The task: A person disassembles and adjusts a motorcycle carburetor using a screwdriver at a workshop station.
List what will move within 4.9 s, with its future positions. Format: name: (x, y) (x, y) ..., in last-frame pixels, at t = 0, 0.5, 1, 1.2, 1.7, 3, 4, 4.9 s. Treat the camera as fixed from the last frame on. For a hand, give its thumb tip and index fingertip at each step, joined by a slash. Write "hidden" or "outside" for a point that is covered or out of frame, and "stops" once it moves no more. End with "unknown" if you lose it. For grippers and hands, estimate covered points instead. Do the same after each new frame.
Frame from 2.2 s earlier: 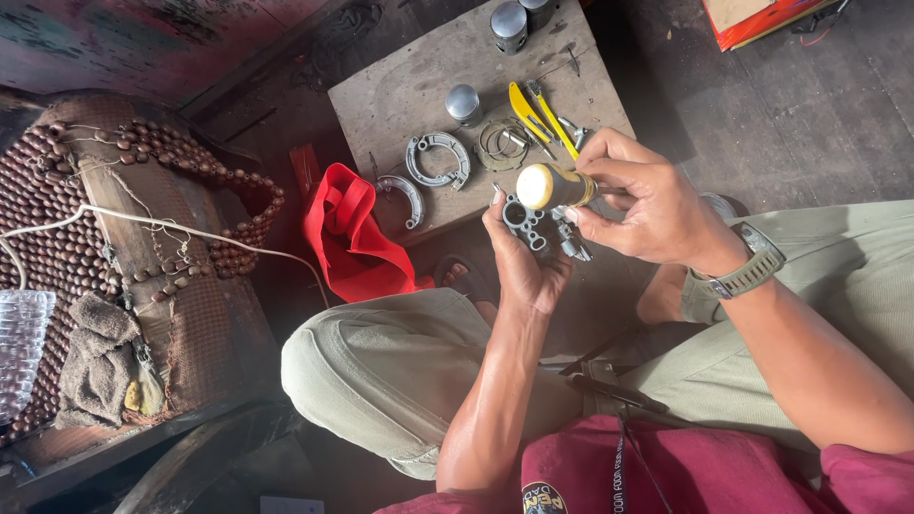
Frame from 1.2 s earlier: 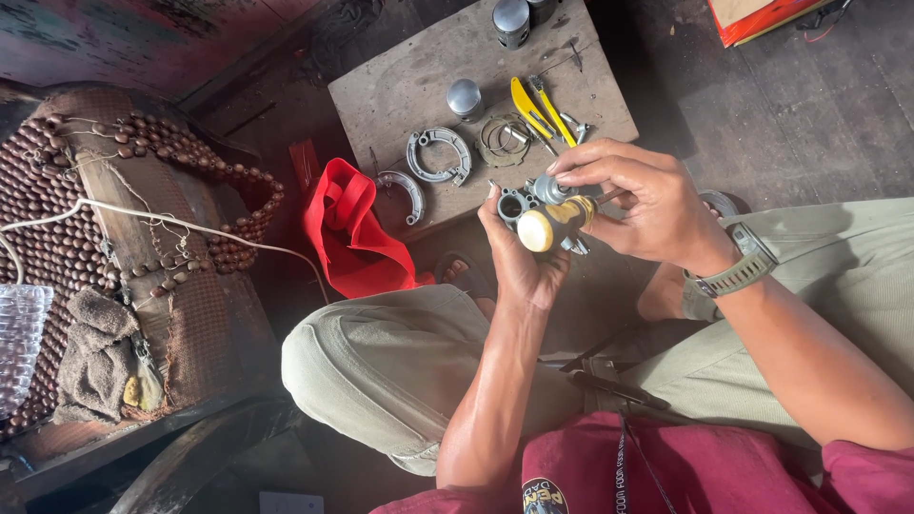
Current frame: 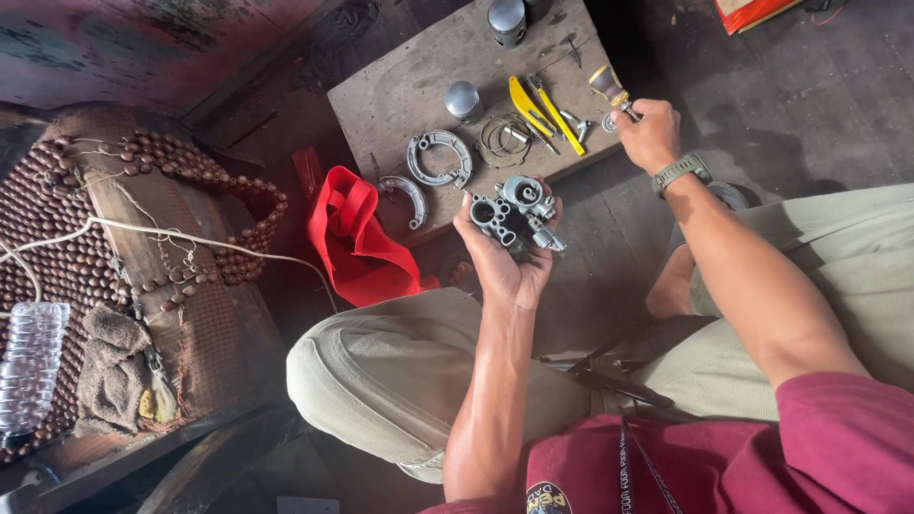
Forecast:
gray metal carburetor body: (514, 214) (520, 211) (530, 212) (535, 213) (545, 218) (568, 230) (578, 226) (532, 216)
yellow and black screwdriver: (613, 93) (609, 103) (638, 20) (648, 26) (717, 82) (676, 165) (747, 150) (670, 158)
left hand: (467, 196)/(522, 183) (476, 194)/(530, 179) (485, 192)/(542, 178) (489, 192)/(541, 175) (498, 195)/(547, 175) (528, 196)/(584, 185) (529, 192)/(586, 181) (479, 204)/(527, 180)
right hand: (616, 112)/(643, 131) (611, 118)/(625, 128) (621, 34)/(628, 27) (635, 2)/(632, 21) (698, 111)/(691, 51) (623, 169)/(630, 162) (685, 152)/(685, 151) (617, 162)/(625, 148)

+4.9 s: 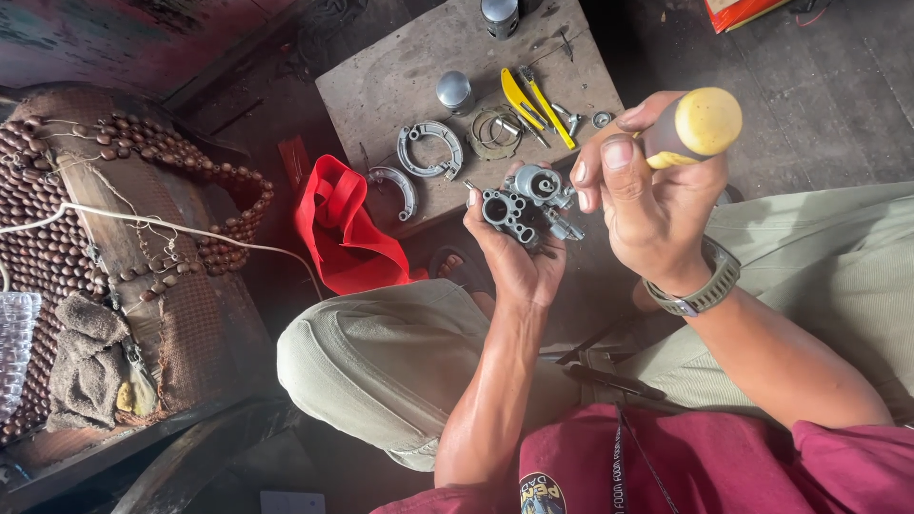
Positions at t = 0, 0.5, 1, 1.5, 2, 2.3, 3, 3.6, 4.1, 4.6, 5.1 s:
gray metal carburetor body: (526, 204) (525, 206) (530, 210) (535, 210) (523, 207) (521, 206) (501, 188) (473, 180) stops
yellow and black screwdriver: (668, 140) (672, 166) (688, 187) (673, 171) (609, 182) (605, 164) (682, 175) (577, 256) (570, 260) (567, 257) (562, 260)
left hand: (472, 191)/(520, 167) (468, 199)/(508, 167) (482, 207)/(517, 174) (482, 198)/(528, 169) (472, 189)/(523, 168) (472, 190)/(519, 172) (448, 181)/(491, 159) (419, 181)/(464, 148) (410, 177)/(456, 152) (411, 178)/(450, 155) (416, 182)/(453, 154)
right hand: (615, 144)/(623, 130) (619, 148)/(644, 150) (641, 160)/(655, 189) (616, 193)/(621, 181) (584, 215)/(605, 143) (572, 189)/(573, 155) (635, 208)/(638, 163) (573, 277)/(544, 238) (566, 275)/(540, 252) (566, 273)/(540, 255) (558, 270)/(530, 243)

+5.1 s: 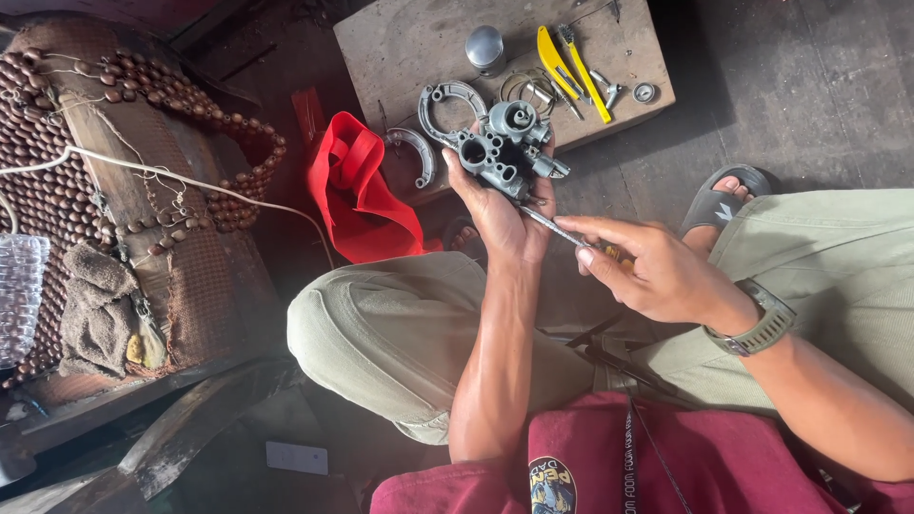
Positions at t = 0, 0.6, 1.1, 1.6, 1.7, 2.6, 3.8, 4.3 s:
gray metal carburetor body: (504, 148) (500, 150) (487, 151) (484, 154) stops
yellow and black screwdriver: (593, 247) (564, 236) (568, 238) (565, 232) (582, 232) (591, 237) (575, 231) (578, 226)
left hand: (441, 151)/(483, 122) (441, 167)/(476, 133) (426, 162)/(462, 128) (419, 163)/(455, 131) (420, 164)/(451, 129) (416, 163)/(455, 129) (418, 164)/(456, 123) (417, 165)/(454, 130)

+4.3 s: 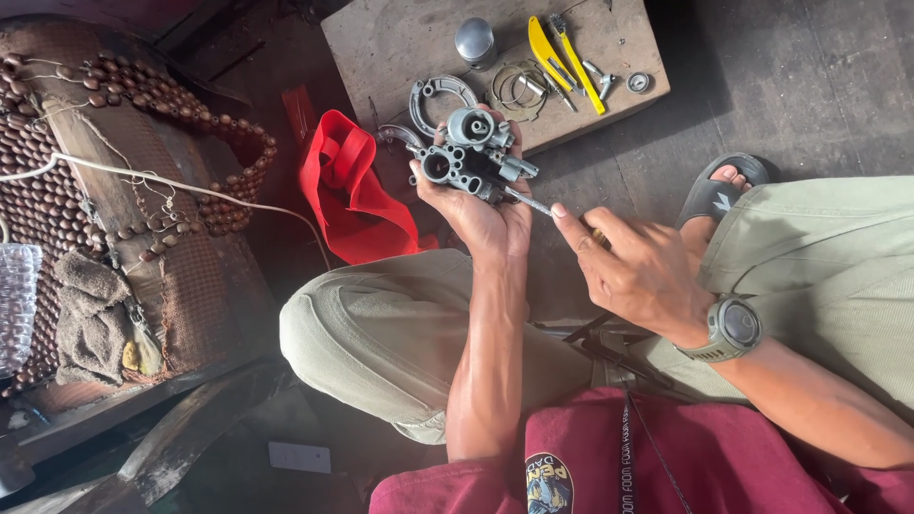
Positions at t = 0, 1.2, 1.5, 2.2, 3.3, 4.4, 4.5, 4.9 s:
gray metal carburetor body: (473, 156) (473, 156) (474, 149) (580, 179) (585, 185) (589, 188) stops
yellow and black screwdriver: (571, 223) (577, 214) (597, 223) (661, 206) (644, 205) (650, 189) (651, 192) (655, 202)
left hand: (407, 163)/(444, 127) (409, 164)/(445, 128) (416, 167)/(464, 116) (535, 180)/(604, 155) (542, 188)/(612, 163) (547, 189)/(604, 171) (548, 191)/(601, 171) (551, 189)/(621, 170)
right hand: (586, 237)/(549, 213) (591, 229)/(562, 204) (605, 238)/(588, 198) (638, 224)/(683, 163) (637, 230)/(655, 183) (679, 205)/(668, 166) (679, 219)/(654, 168) (642, 217)/(654, 183)

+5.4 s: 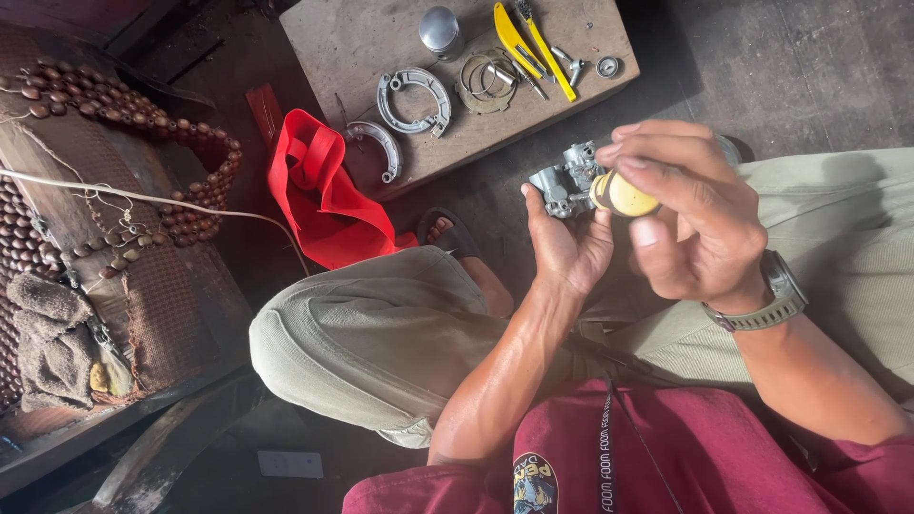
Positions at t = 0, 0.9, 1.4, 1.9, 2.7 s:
left hand: (524, 183)/(575, 163) (522, 184)/(575, 160) (524, 186)/(574, 166) (525, 183)/(581, 171) (527, 185)/(597, 166)
right hand: (643, 222)/(622, 169) (646, 210)/(639, 170) (635, 213)/(643, 168) (636, 206)/(630, 170) (611, 222)/(621, 186)

